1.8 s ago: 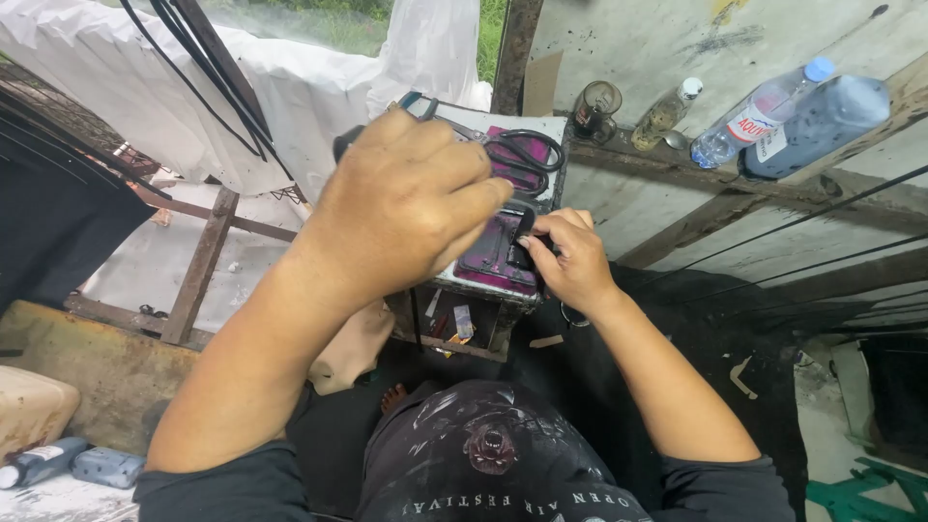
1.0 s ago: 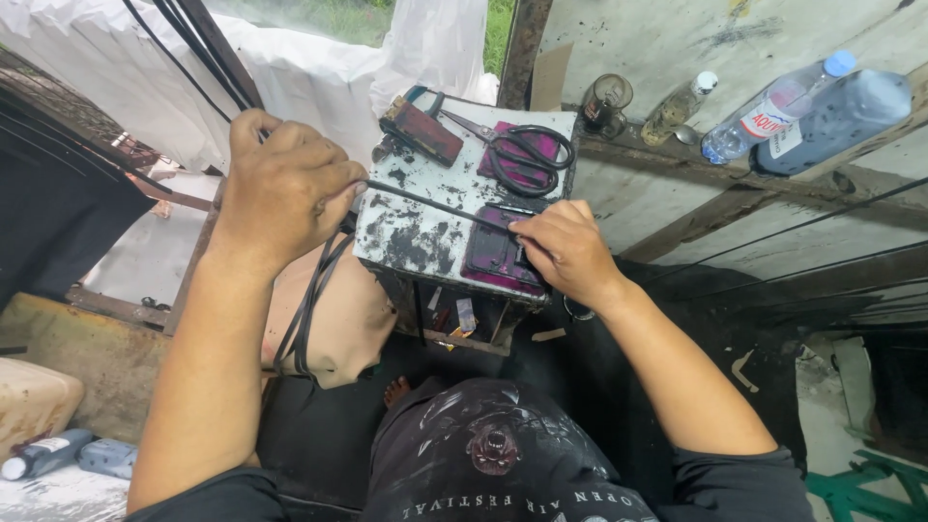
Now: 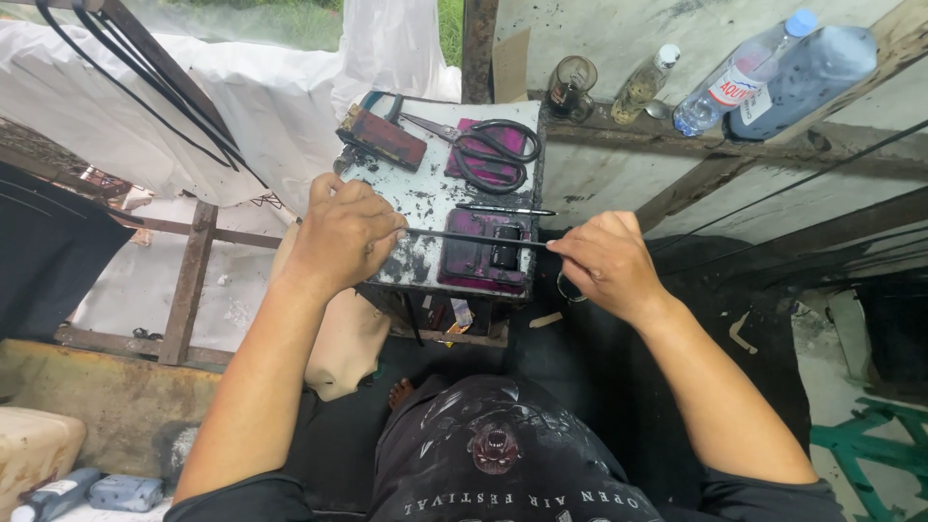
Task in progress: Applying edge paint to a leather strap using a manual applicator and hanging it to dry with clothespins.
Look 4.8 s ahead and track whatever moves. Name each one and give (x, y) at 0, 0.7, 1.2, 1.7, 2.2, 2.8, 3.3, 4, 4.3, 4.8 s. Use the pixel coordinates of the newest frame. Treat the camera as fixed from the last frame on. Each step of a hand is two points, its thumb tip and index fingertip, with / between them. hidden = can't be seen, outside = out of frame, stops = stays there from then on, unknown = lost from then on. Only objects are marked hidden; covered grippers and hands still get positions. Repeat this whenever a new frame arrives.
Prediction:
black leather strap: (450, 235) (515, 246) (550, 250) (513, 244) (441, 234) (482, 240) (544, 247) (540, 250) (464, 233) (460, 231)
left hand: (399, 229)/(401, 228) (467, 234)/(469, 239) (503, 244)/(502, 239) (499, 243)/(503, 237) (388, 234)/(393, 228) (439, 232)/(437, 233) (494, 240)/(492, 239) (506, 242)/(513, 240) (399, 234)/(403, 222) (403, 229)/(403, 223)
right hand: (561, 248)/(554, 249) (634, 259)/(624, 259) (662, 261)/(655, 260) (547, 246)/(534, 247) (528, 246)/(509, 240) (569, 255)/(553, 247) (624, 260)/(607, 256) (581, 250)/(564, 241) (559, 242)/(540, 238) (544, 242)/(526, 237)

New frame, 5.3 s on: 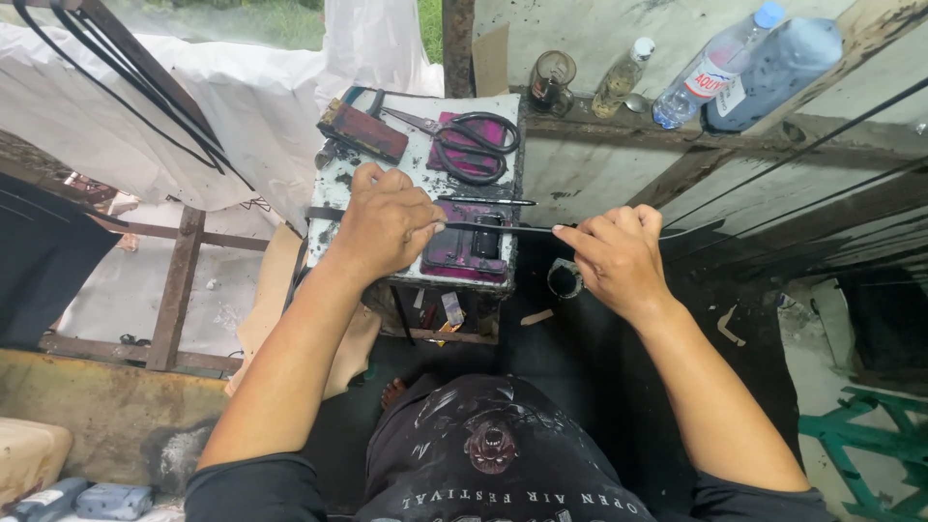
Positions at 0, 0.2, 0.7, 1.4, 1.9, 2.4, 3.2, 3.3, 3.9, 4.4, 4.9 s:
black leather strap: (496, 228) (517, 230) (548, 238) (511, 221) (465, 217) (458, 223) (526, 228) (537, 229) (525, 228) (454, 216) (469, 220)
left hand: (438, 222)/(437, 221) (458, 223)/(458, 224) (486, 227)/(488, 222) (460, 219)/(461, 213) (411, 216)/(412, 214) (408, 221)/(409, 217) (476, 223)/(474, 227) (485, 221)/(483, 228) (491, 221)/(494, 218) (391, 212)/(395, 207) (410, 216)/(412, 212)
right hand: (577, 238)/(562, 235) (599, 240)/(583, 238) (624, 246)/(608, 242) (573, 224)/(556, 220) (542, 223)/(523, 221) (533, 232)/(513, 229) (598, 237)/(579, 235) (608, 237)/(588, 234) (563, 227)/(548, 222) (537, 228)/(517, 223) (549, 227)/(528, 226)

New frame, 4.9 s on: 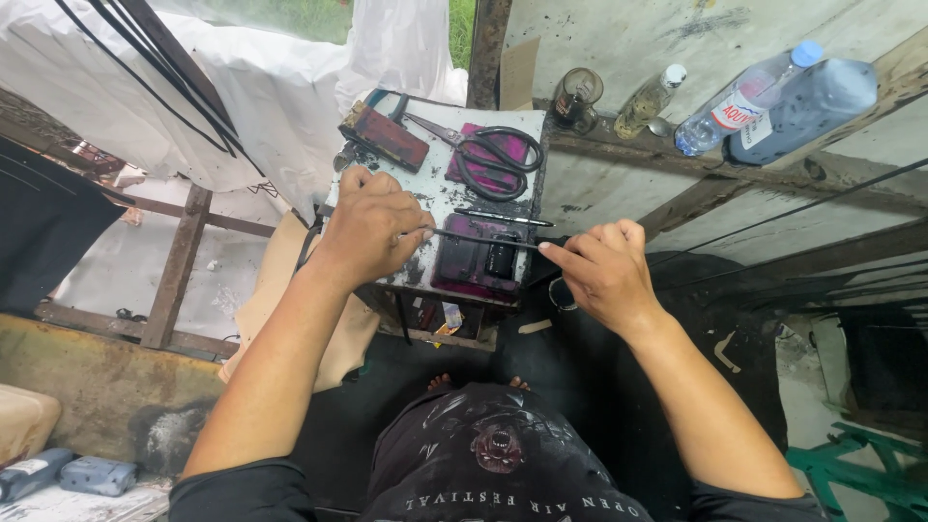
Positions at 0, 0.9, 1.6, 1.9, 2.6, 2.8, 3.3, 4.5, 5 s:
black leather strap: (486, 239) (569, 253) (521, 240) (465, 234) (461, 237) (486, 242) (542, 249) (516, 245) (474, 242)
left hand: (426, 230)/(429, 226) (507, 242)/(506, 238) (454, 232)/(464, 227) (396, 227)/(397, 219) (398, 227)/(397, 218) (424, 231)/(421, 224) (476, 239)/(477, 236) (424, 233)/(428, 226) (397, 232)/(397, 226)
right hand: (566, 253)/(546, 251) (643, 263)/(623, 257) (597, 252)/(576, 243) (552, 247)/(534, 242) (544, 246)/(525, 244) (567, 252)/(549, 250) (620, 260)/(601, 258) (593, 251)/(577, 249) (551, 255)/(532, 252)

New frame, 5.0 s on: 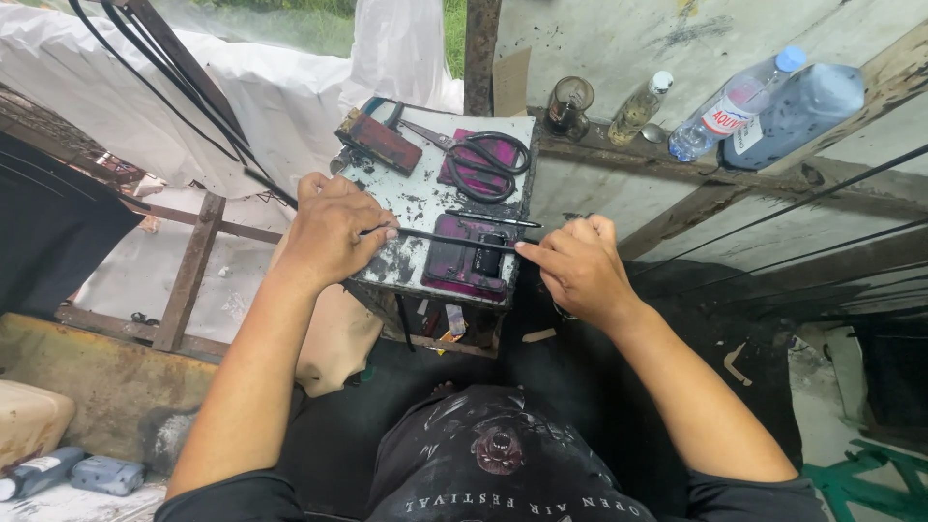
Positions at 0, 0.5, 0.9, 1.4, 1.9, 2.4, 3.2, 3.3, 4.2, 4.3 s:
black leather strap: (464, 241) (510, 250) (548, 261) (573, 264) (549, 255) (474, 239) (524, 251) (533, 252) (588, 259) (589, 255)
left hand: (391, 231)/(391, 225) (436, 237)/(436, 232) (474, 245)/(474, 246) (495, 247)/(495, 242) (502, 242)/(505, 239) (391, 226)/(393, 221) (446, 232)/(446, 232) (458, 235)/(457, 235) (523, 242)/(520, 241) (534, 240)/(533, 240)
right hand: (539, 253)/(520, 250) (587, 261)/(567, 260) (625, 276)/(606, 273) (639, 276)/(622, 269) (583, 263)/(566, 249) (552, 254)/(535, 252) (600, 265)/(581, 263) (609, 268)/(590, 266) (651, 271)/(630, 272) (645, 264)/(623, 266)

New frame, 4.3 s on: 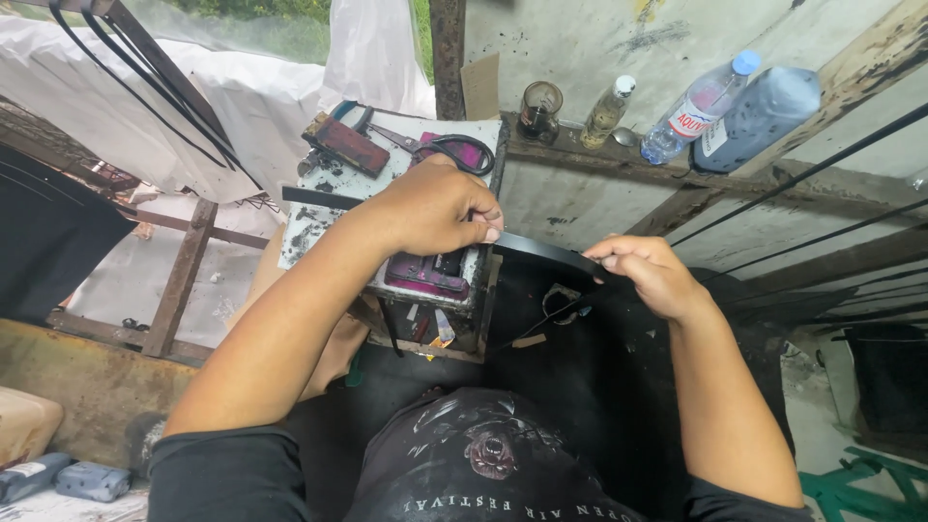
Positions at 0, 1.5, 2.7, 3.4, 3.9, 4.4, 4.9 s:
black leather strap: (551, 252) (397, 222) (493, 247) (553, 262) (592, 275) (628, 285) (665, 259)
left hand: (492, 237)/(491, 237) (250, 202)/(255, 197) (359, 225)/(364, 221) (429, 237)/(432, 236) (462, 233)/(460, 249) (481, 238)/(476, 262) (498, 246)/(495, 245)
right hand: (610, 262)/(589, 264) (476, 238)/(461, 235) (571, 265)/(557, 262) (636, 286)/(627, 282) (689, 300)/(661, 293) (724, 313)/(696, 303) (762, 309)/(752, 300)

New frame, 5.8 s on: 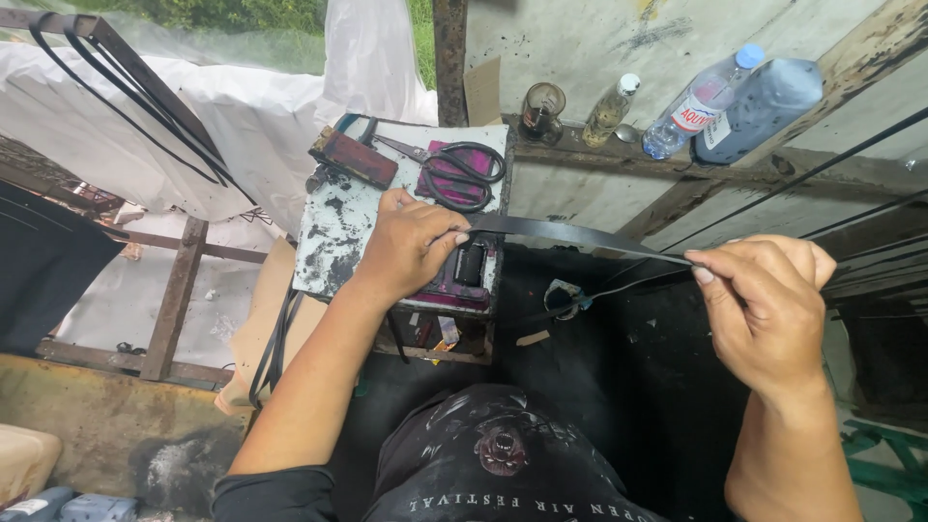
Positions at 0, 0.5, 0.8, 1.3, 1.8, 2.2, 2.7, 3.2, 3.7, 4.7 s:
black leather strap: (616, 242) (614, 246) (663, 226) (740, 303) (804, 368) outside outside outside outside outside
left hand: (466, 235)/(466, 232) (478, 239)/(480, 240) (516, 252)/(515, 254) (534, 258)/(549, 258) (661, 273)/(653, 278) (888, 351)/(862, 350) outside outside outside unknown
right hand: (702, 262)/(689, 261) (705, 271)/(693, 271) (740, 291)/(735, 281) (816, 347)/(802, 333) (830, 420)/(815, 407) outside/(926, 487) outside outside outside outside

